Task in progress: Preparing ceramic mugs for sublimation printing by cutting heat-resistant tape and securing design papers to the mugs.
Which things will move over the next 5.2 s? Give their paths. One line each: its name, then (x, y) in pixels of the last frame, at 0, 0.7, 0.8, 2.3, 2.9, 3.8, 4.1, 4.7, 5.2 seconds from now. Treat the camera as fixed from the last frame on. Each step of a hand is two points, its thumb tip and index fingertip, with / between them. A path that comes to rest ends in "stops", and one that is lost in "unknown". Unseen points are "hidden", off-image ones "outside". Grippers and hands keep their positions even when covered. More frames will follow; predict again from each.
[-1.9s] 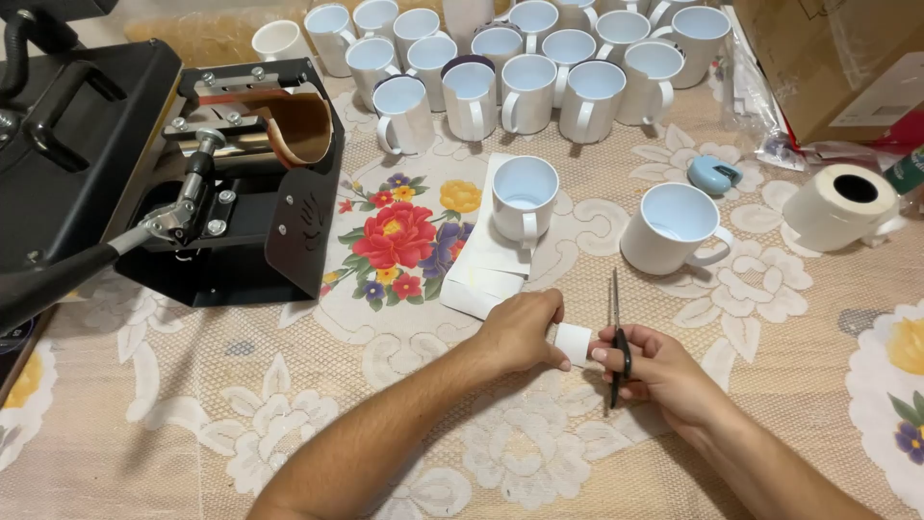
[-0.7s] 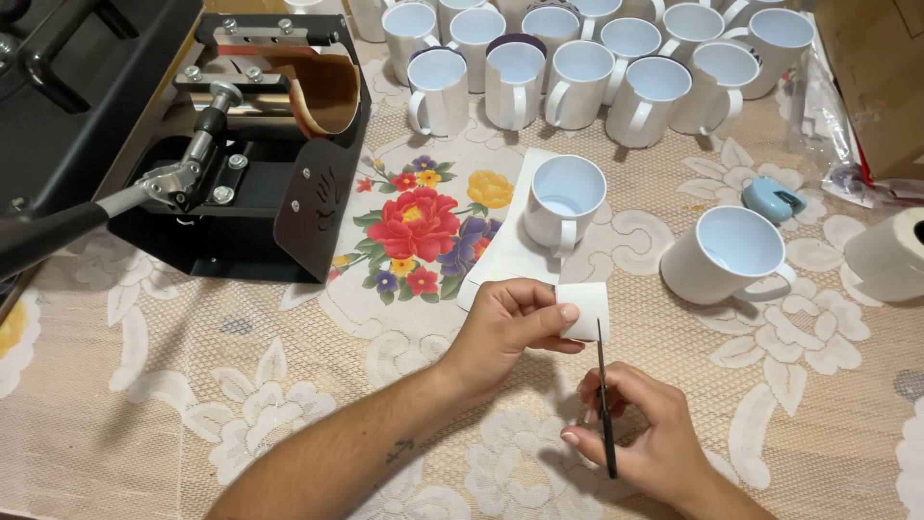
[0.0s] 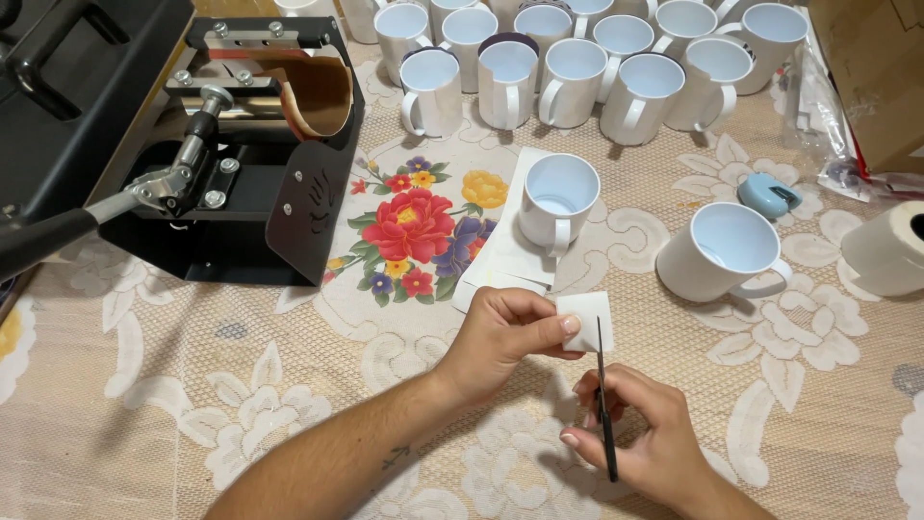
black-handled scissors: (605, 404) (603, 391) (605, 394) (623, 386) (613, 380) (604, 399) (604, 399) (604, 397) (603, 390)
left hand: (575, 325)/(568, 333) (574, 324)/(563, 336) (574, 323)/(562, 336) (569, 331)/(567, 336) (563, 310)/(562, 316) (578, 328)/(574, 335) stops
right hand: (563, 433)/(579, 399) (569, 424)/(583, 397) (568, 428)/(582, 397) (598, 412)/(613, 419) (607, 407)/(578, 366) (566, 446)/(585, 421) stops

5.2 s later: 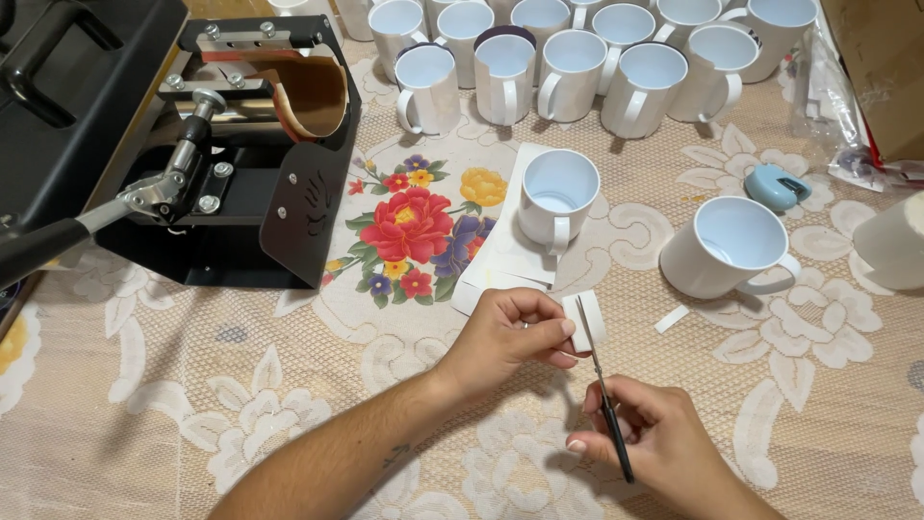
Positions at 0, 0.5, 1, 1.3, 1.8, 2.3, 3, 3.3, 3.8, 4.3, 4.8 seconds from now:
black-handled scissors: (603, 390) (605, 388) (632, 369) (648, 379) (745, 376) (687, 344) (669, 333) stops
white adhesive label piece: (580, 322) (581, 327) (576, 349) (581, 359) (596, 356) (613, 352) (580, 393) stops
narrow white label strip: (671, 318) (671, 318) (671, 318) (671, 318) (691, 338) (630, 349) (579, 358) stops
left hand: (575, 327)/(573, 334) (577, 331)/(572, 339) (576, 352)/(572, 363) (570, 370)/(565, 374) (684, 345)/(656, 312) (614, 361)/(607, 350) (557, 397)/(561, 362) (554, 385)/(562, 389) (555, 391)/(559, 393) stops
right hand: (567, 445)/(592, 423) (568, 435)/(591, 422) (600, 390)/(614, 336) (626, 410)/(624, 327) (724, 420)/(748, 395) (660, 395)/(711, 356) (584, 406)/(581, 374) (586, 394)/(584, 361) (583, 395)/(580, 368) (585, 394)/(585, 372) (580, 397)/(576, 376)

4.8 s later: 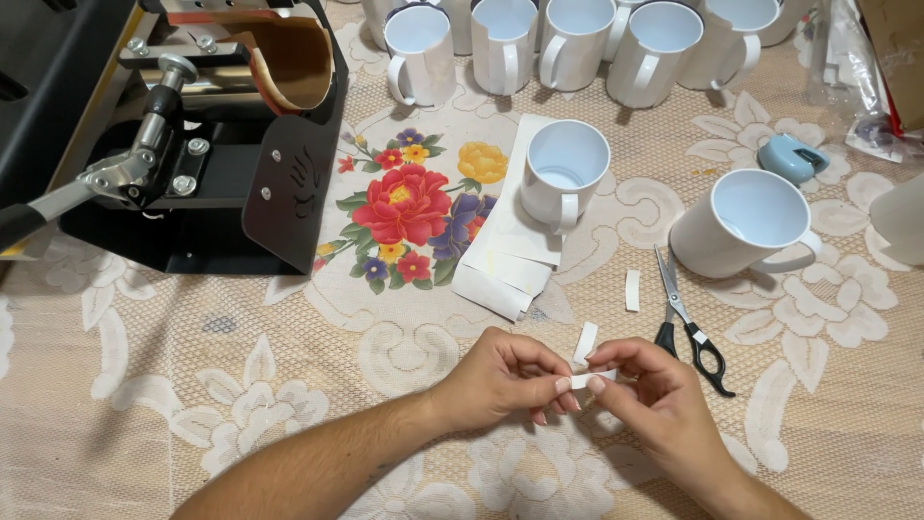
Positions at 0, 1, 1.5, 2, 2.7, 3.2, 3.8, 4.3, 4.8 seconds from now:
black-handled scissors: (683, 318) (683, 318) (683, 318) (683, 318) (683, 318) (683, 318) (681, 308) (684, 304) (702, 302)
white adhesive label piece: (591, 380) (571, 371) (586, 369) (577, 361) (575, 356) (592, 365) (578, 342) (575, 334) (571, 328)
thin label backing strip: hidden (658, 325) (611, 368) outside hidden hidden hidden hidden hidden
left hand: (568, 385)/(572, 387) (552, 371)/(553, 374) (564, 373)/(564, 374) (563, 362)/(569, 360) (562, 357)/(568, 352) (568, 355)/(574, 350) (553, 341)/(556, 339) (548, 333)/(550, 328) (544, 330)/(550, 326)
right hand: (591, 384)/(586, 363) (677, 338)/(681, 330) (623, 373)/(633, 339) outside (886, 242)/(893, 241) (617, 370)/(615, 378) (682, 361)/(691, 316) (702, 354)/(710, 289) (704, 345)/(728, 278)

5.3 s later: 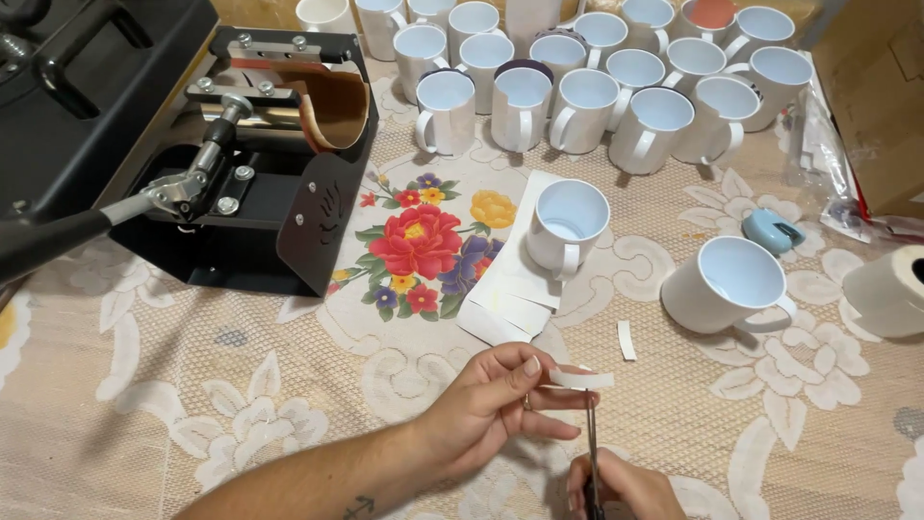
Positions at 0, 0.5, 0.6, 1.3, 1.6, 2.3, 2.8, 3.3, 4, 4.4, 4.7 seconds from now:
black-handled scissors: (592, 455) (601, 458) (602, 458) (602, 458) (602, 454) (594, 432) (677, 400) (670, 372) (675, 420) stops
white adhesive label piece: (580, 380) (596, 396) (594, 398) (595, 396) (582, 394) (559, 366) (539, 315) (569, 372) (582, 402) (557, 254) (556, 243)
left hand: (540, 367)/(553, 379) (551, 396)/(568, 391) (553, 396)/(564, 395) (554, 402)/(568, 391) (556, 402)/(568, 391) (552, 372)/(541, 326) (533, 363)/(525, 319) (546, 393)/(556, 377) (562, 415)/(580, 402) (524, 310)/(546, 264) (515, 304)/(553, 253)
right hand: (576, 497)/(574, 506) (575, 494)/(583, 514) (578, 495)/(586, 515) (578, 495)/(585, 515) (579, 494)/(587, 515) (588, 455)/(604, 434) (635, 440)/(675, 395) (657, 395)/(661, 384) (586, 427)/(583, 419) (594, 305)/(607, 240) (561, 262)/(578, 199)

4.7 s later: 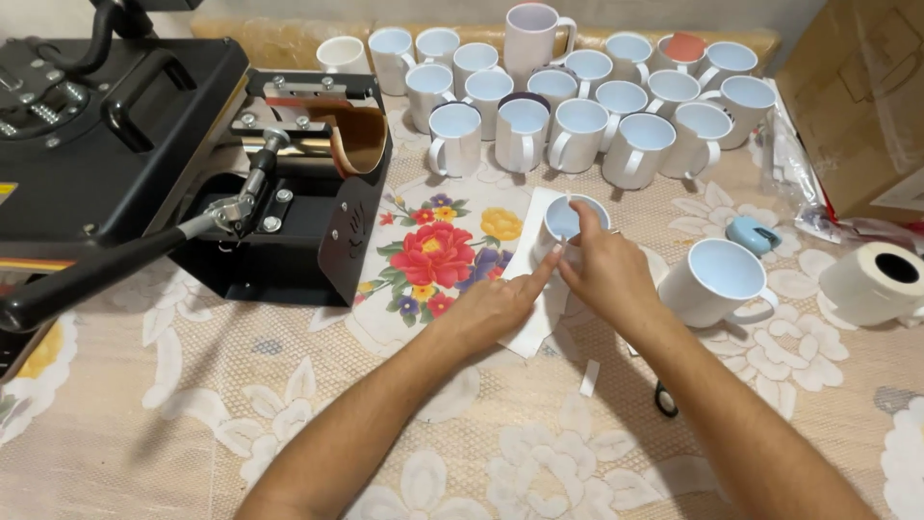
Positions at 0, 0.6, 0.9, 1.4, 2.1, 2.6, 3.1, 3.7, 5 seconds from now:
white adhesive label piece: (559, 246) (537, 220) (578, 264) (471, 194) (430, 148) hidden hidden hidden hidden
white ceramic mug: (570, 231) (641, 205) (639, 214) (570, 241) stops
white ceramic mug: (715, 283) (715, 283) (715, 283) (715, 283) (715, 283) (715, 283) (715, 283) hidden (767, 265)
design paper with purple cartoon characters: (534, 272) (534, 272) (544, 265) (516, 209) (544, 213) (540, 342) (622, 295) (654, 279) (589, 262)
small translucent tape piece: hidden hidden hidden hidden (808, 262) (808, 245) (808, 223) (806, 282) (908, 245)
left hand: (524, 302)/(557, 253) (545, 319)/(539, 232) (549, 307)/(573, 266) (491, 261)/(467, 206) (471, 211)/(431, 155) (551, 302)/(533, 183) (550, 306)/(529, 194) (537, 268)/(500, 187) (503, 239)/(455, 172)
right hand: (563, 263)/(576, 207) (651, 233)/(692, 179) (648, 239)/(683, 189) (577, 265)/(591, 214) (753, 302)/(821, 267) (659, 373)/(745, 277) (740, 278)/(811, 242) (744, 304)/(802, 293) (838, 279)/(822, 300)

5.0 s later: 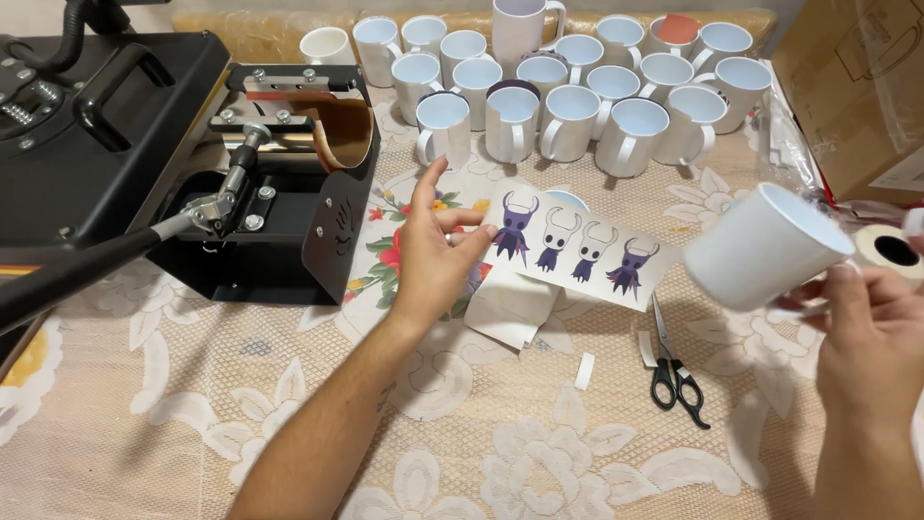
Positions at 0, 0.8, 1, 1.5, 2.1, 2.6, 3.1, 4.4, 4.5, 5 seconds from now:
white ceramic mug: (765, 248) (606, 305) (599, 310) (592, 316) (572, 376) (548, 377) (545, 383) stops
design paper with purple cartoon characters: (577, 248) (573, 310) (562, 321) (562, 332) (558, 358) (546, 347) (540, 353) stops
small translucent tape piece: (912, 222) (709, 284) (701, 290) (694, 298) (629, 284) (597, 339) (600, 342) (604, 335) (614, 316) (598, 313)
left hand: (492, 229)/(441, 160) (612, 366)/(528, 209) (604, 371)/(538, 216) (600, 376)/(531, 219) (560, 345)/(587, 303) (533, 425)/(505, 306) (535, 423)/(498, 323) (533, 423)/(504, 317) (535, 423)/(504, 315) (530, 420)/(495, 312)
right hand: (839, 260)/(823, 283) (664, 345)/(713, 298) (650, 350)/(702, 303) (641, 361)/(698, 317) (626, 406)/(634, 295) (574, 422)/(600, 346) (575, 437)/(607, 355) (570, 447)/(604, 345) (590, 415)/(618, 326) (586, 405)/(603, 327)

